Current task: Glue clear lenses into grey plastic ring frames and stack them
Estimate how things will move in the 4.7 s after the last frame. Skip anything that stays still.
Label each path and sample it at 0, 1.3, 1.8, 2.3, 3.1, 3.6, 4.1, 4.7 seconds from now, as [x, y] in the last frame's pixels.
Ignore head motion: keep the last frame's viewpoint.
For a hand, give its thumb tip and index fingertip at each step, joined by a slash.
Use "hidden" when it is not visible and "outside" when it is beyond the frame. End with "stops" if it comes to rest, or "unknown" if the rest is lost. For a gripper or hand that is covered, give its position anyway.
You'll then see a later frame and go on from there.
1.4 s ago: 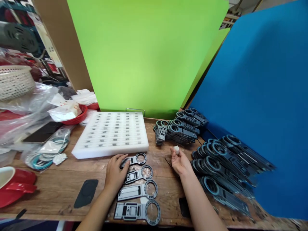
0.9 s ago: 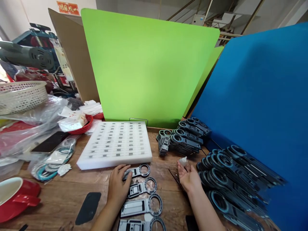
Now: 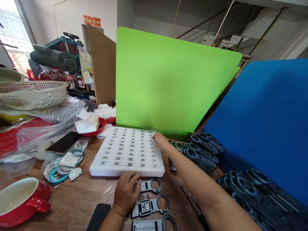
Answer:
thin ring lens: [152, 137] [156, 184] stops
thin ring lens: hidden hidden hidden hidden [153, 137] [164, 202] [163, 205] [164, 205]
left hand: [138, 180]/[141, 176] [146, 190]/[148, 188] [148, 192]/[154, 190] [154, 190]/[159, 188] [134, 190]/[136, 186] [153, 211]/[155, 208] [156, 212]/[160, 209] [160, 210]/[165, 212]
right hand: [151, 137]/[152, 136] [163, 181]/[159, 180] [165, 191]/[159, 186] [163, 175]/[158, 172] [154, 136]/[152, 136] [167, 196]/[162, 196] [165, 194]/[160, 196] [174, 216]/[168, 211]

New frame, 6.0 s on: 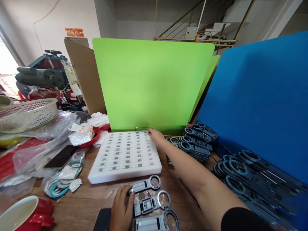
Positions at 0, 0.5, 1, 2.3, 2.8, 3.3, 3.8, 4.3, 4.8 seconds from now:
thin ring lens: [148, 135] [170, 219] [171, 222] stops
thin ring lens: hidden hidden hidden hidden [146, 137] outside outside stops
left hand: [132, 193]/[132, 187] [154, 223]/[155, 217] [162, 230]/[168, 225] [127, 189]/[127, 188] [125, 189]/[126, 186] outside outside outside outside
right hand: [146, 136]/[147, 134] [174, 210]/[170, 211] [173, 213]/[169, 214] [145, 137]/[146, 135] [148, 138]/[148, 138] outside outside outside outside

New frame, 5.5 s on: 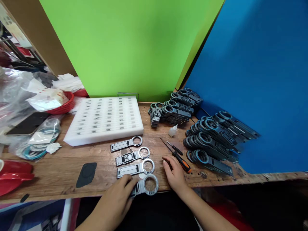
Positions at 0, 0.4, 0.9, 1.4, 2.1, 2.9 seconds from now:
grey ring frame with patterned handle: [141, 186] [136, 153] [120, 157] [115, 167] stops
thin ring lens: [151, 184] [145, 151] [135, 147] hidden hidden hidden
left hand: [126, 192]/[139, 178] [130, 158]/[136, 149] [108, 171]/[110, 160] [59, 227]/[63, 212] outside unknown

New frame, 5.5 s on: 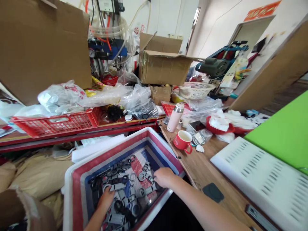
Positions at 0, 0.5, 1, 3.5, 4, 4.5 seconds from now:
white bin with striped lining: [123, 183] [123, 183] [123, 183] [139, 204] [145, 187] [156, 186]
right hand: [151, 177]/[150, 176] [116, 205]/[119, 205] outside/[159, 217] [183, 184]/[179, 180] [182, 185]/[181, 178] [180, 187]/[179, 178]

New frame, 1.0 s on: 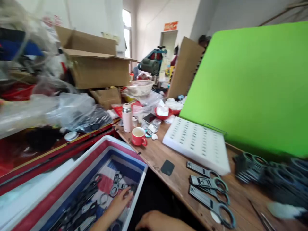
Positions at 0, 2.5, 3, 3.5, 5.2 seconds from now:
white bin with striped lining: [91, 196] outside [94, 218] [105, 208] [185, 166]
right hand: outside/[131, 229] [148, 178]/[147, 175] [148, 180]/[147, 173] [147, 183]/[146, 174] [178, 219]/[170, 213]

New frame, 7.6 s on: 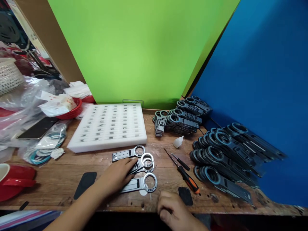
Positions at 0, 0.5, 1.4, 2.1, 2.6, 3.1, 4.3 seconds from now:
grey ring frame with patterned handle: [137, 165] [135, 167] [132, 171] stops
grey ring frame with slotted handle: [139, 184] [139, 184] [141, 184] [145, 198] [149, 195] [144, 199] [95, 213]
thin ring lens: [150, 182] [150, 182] [151, 180] hidden hidden hidden [99, 217]
thin ring lens: [147, 160] [145, 165] [145, 173] stops
left hand: [132, 174]/[138, 159] [130, 175]/[136, 164] [134, 191]/[138, 179] [143, 203]/[147, 189] [144, 203]/[148, 190] [140, 204]/[145, 191] outside
right hand: [162, 213]/[160, 216] [159, 196]/[161, 208] [156, 197]/[158, 207] [154, 193]/[150, 189] [159, 190]/[153, 191] [152, 190]/[148, 185] outside

